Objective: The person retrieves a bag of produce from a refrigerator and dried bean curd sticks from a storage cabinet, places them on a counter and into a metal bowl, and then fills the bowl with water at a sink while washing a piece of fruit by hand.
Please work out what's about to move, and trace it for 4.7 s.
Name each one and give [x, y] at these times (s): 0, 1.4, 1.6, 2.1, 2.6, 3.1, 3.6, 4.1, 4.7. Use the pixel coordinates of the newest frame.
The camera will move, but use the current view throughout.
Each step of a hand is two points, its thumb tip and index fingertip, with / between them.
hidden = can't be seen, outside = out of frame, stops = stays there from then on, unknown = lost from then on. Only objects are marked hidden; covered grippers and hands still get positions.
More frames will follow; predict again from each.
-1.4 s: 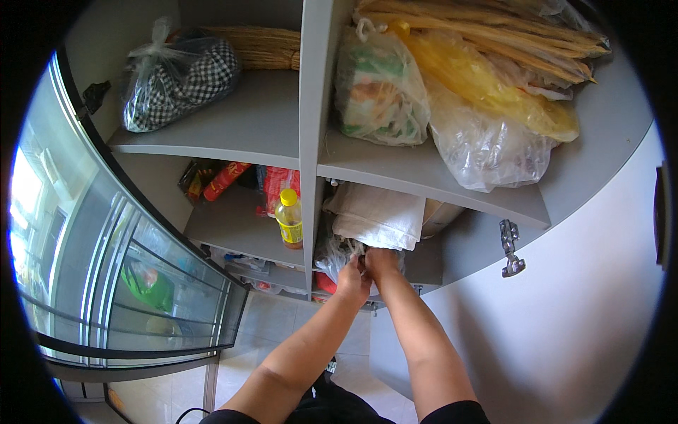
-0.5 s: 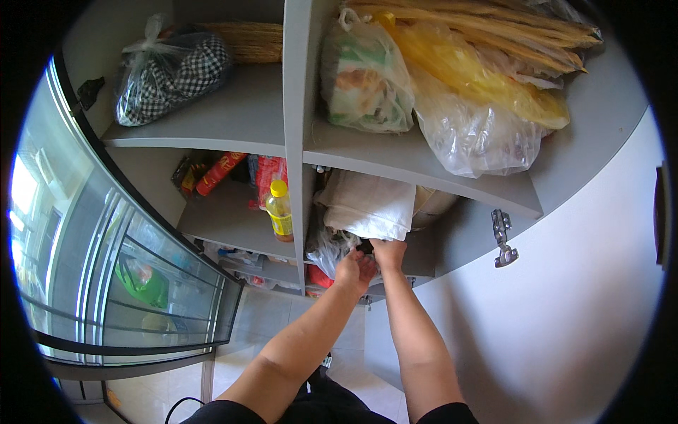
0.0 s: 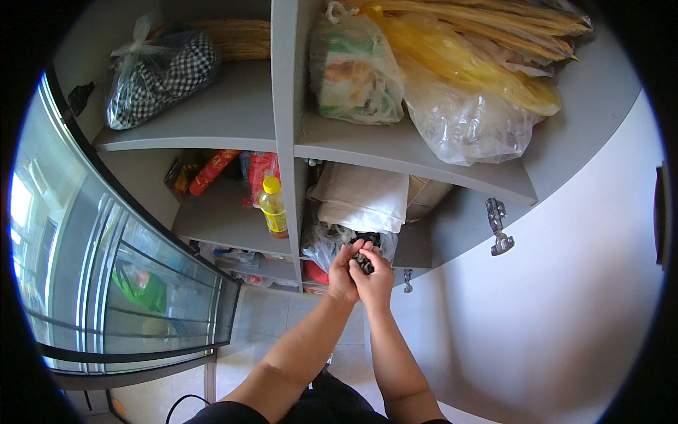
handful of dried black fungus: [364, 262] [353, 292] [376, 339] [398, 408] [375, 417] [337, 397] [304, 338] [303, 311] [335, 345]
white cabinet door: [540, 286] [540, 286] [540, 286] [573, 288] [574, 306] [556, 317] [556, 317] [556, 317] [526, 305]
left hand: [342, 244]/[361, 240] [344, 274]/[353, 269] [374, 314]/[383, 311] [403, 390]/[412, 391] [376, 400]/[386, 399] [334, 377]/[344, 375] [299, 321]/[305, 318] [298, 298]/[303, 295] [333, 329]/[338, 329]
right hand: [355, 260]/[365, 250] [419, 318]/[404, 316] [461, 373]/[450, 367] [510, 414]/[511, 399] outside/[461, 410] outside [359, 342]/[374, 337] [360, 337]/[361, 334] [412, 376]/[423, 373]

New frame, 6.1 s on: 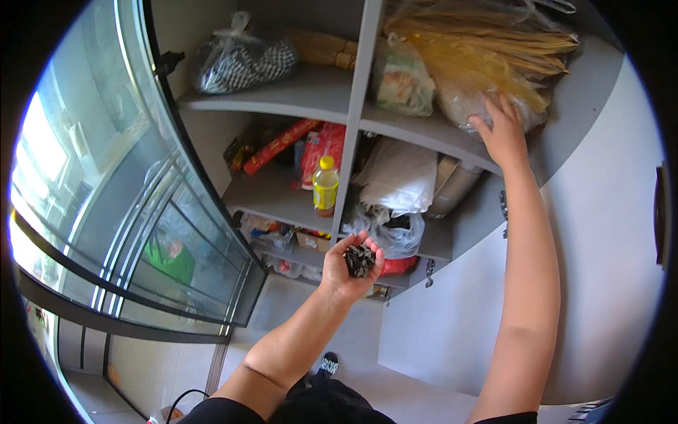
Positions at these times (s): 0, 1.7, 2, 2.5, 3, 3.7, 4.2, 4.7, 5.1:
handful of dried black fungus: [359, 260] [316, 282] [318, 278] [329, 264] [326, 262] [365, 220] [405, 141] [413, 137] [423, 127]
folded white sack: [398, 178] [398, 178] [398, 178] [391, 175] [390, 177] [438, 181] stops
yellow plastic bag: [479, 72] [479, 72] [479, 72] [479, 72] [479, 72] [479, 72] [475, 82] [472, 88] [462, 52]
clear bag of dried bean curd sticks: [487, 37] [487, 37] [487, 37] [487, 37] [487, 37] [487, 37] [487, 37] [487, 37] [497, 23]
left hand: [351, 237]/[360, 233] [313, 265]/[318, 265] [315, 259]/[320, 258] [327, 245]/[331, 243] [323, 242]/[328, 241] [359, 197]/[367, 194] [393, 112]/[407, 109] [404, 105]/[417, 109] [423, 97]/[430, 98]
right hand: [474, 117]/[482, 91] [383, 232]/[399, 230] [386, 226]/[394, 228] [396, 192]/[427, 180] [401, 198]/[412, 176] [432, 204]/[461, 191] [458, 109]/[468, 102] [467, 121]/[473, 121] [497, 41]/[505, 49]

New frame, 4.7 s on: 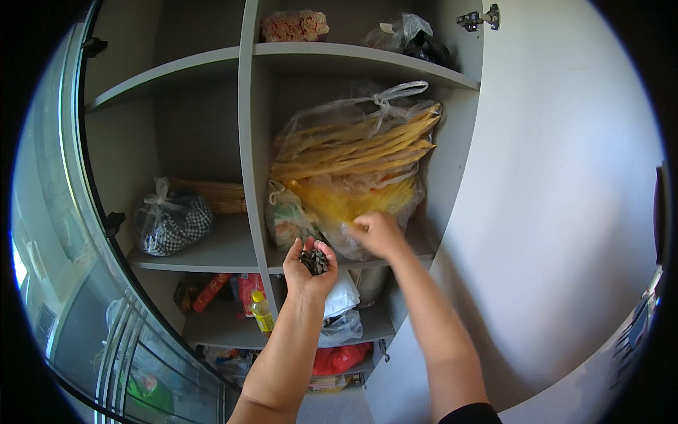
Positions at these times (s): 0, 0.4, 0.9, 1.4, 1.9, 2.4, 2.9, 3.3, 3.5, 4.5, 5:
handful of dried black fungus: [314, 261] [318, 251] [331, 207] [321, 196] [327, 209] [341, 225] [332, 211] [343, 234] [337, 239] [320, 230] [330, 181]
yellow plastic bag: [352, 199] [337, 172] [344, 186] [349, 189] [362, 204] [358, 198] [348, 190] [348, 196] stops
left hand: [301, 238]/[310, 239] [312, 227]/[317, 227] [327, 187]/[335, 191] [320, 178]/[324, 182] [324, 184]/[333, 183] [336, 203]/[342, 205] [328, 190]/[334, 191] [339, 211]/[343, 213] [334, 213]/[339, 214] [315, 201]/[323, 201] [318, 166]/[322, 168]
right hand: [354, 229]/[360, 226] [363, 149]/[373, 151] [369, 228]/[366, 207] [382, 225]/[377, 211] [390, 212]/[395, 215] [383, 130]/[394, 136] [365, 186]/[370, 172] [374, 180]/[369, 163] [375, 181]/[370, 168] [378, 134]/[395, 139] [406, 142]/[427, 155]

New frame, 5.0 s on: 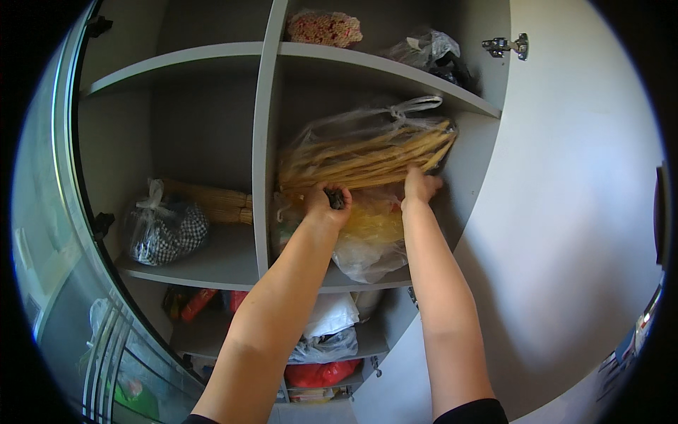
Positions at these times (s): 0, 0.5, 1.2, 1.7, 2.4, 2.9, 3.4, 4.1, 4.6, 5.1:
handful of dried black fungus: [335, 198] [336, 206] [357, 261] [338, 225] [331, 191] [334, 190] [344, 161] [348, 172] [355, 171] [393, 166]
long dried bean curd stick: hidden hidden hidden hidden hidden hidden hidden [360, 130] [370, 131] [375, 143]
left hand: [324, 181]/[327, 184] [326, 188]/[331, 192] [351, 237]/[356, 241] [332, 202]/[339, 205] [326, 167]/[334, 166] [329, 167]/[337, 165] [337, 141]/[342, 143] [343, 149]/[349, 152] [350, 148]/[359, 148] [389, 140]/[395, 146]
right hand: [414, 163]/[432, 176] [396, 162]/[419, 148] [411, 232]/[417, 222] [400, 200]/[406, 191] [400, 167]/[392, 168] [403, 185]/[403, 185] [416, 132]/[413, 131] [406, 111]/[407, 107] [413, 123]/[424, 115] [428, 133]/[433, 122]

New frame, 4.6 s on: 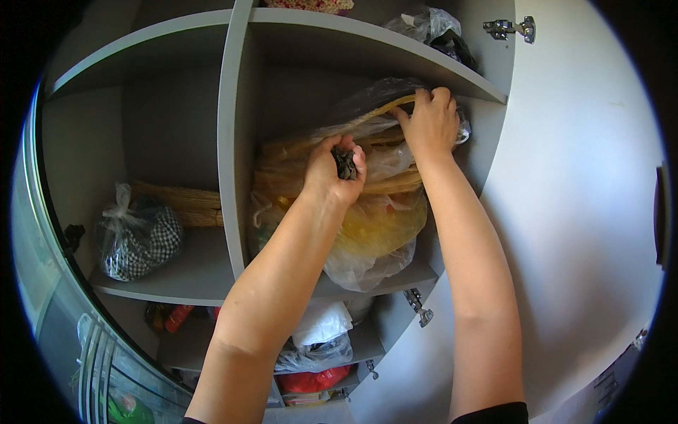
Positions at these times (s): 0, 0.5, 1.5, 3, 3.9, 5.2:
handful of dried black fungus: [344, 163] [388, 157] [398, 161] [373, 206] [358, 208] [364, 356]
clear bag of dried bean curd sticks: [366, 146] [357, 155] [364, 160] [361, 178] [368, 185] [381, 199]
long dried bean curd stick: [360, 119] [367, 131] [385, 139] [380, 177] [451, 188] [427, 313]
left hand: [338, 137]/[348, 137] [383, 128]/[391, 134] [388, 137]/[393, 143] [369, 174]/[373, 183] [356, 180]/[363, 188] [373, 314]/[398, 304]
right hand: [409, 108]/[421, 100] [426, 120]/[432, 108] [449, 148]/[455, 135] [460, 179]/[451, 181] [521, 182]/[505, 184] [556, 344]/[543, 335]

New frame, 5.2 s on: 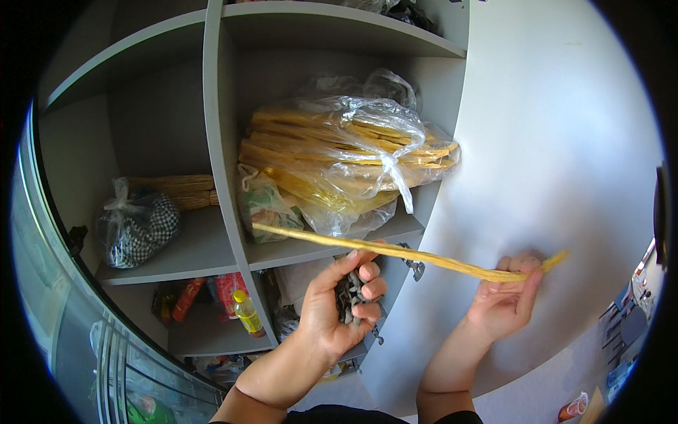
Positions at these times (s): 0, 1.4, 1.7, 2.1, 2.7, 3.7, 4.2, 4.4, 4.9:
handful of dried black fungus: [351, 297] [313, 274] [360, 235] [391, 230] [394, 235] [389, 253] [367, 303] [356, 295] [341, 262]
clear bag of dried bean curd sticks: [347, 148] [337, 145] [344, 142] [350, 140] [354, 155] [354, 155] [354, 155] [354, 155] [362, 152]
long dried bean curd stick: [408, 253] [331, 235] [361, 195] [387, 191] [389, 196] [409, 219] [395, 267] [382, 262] [340, 225]
shorter dried bean curd stick: hidden hidden hidden [337, 113] [353, 106] [427, 194] [379, 249] [375, 248] [357, 219]
left hand: [353, 253]/[377, 244] [295, 234]/[308, 225] [341, 193]/[352, 185] [377, 186]/[389, 180] [381, 192]/[395, 186] [383, 210]/[396, 204] [366, 257]/[377, 242] [346, 249]/[363, 241] [318, 223]/[330, 218]
right hand: [544, 277]/[527, 268] [354, 145]/[358, 136] [352, 141]/[357, 134] [376, 125]/[382, 119] [394, 113]/[399, 107] [512, 226]/[511, 216] [475, 251]/[473, 242] [464, 260]/[466, 245] [394, 176]/[426, 169]

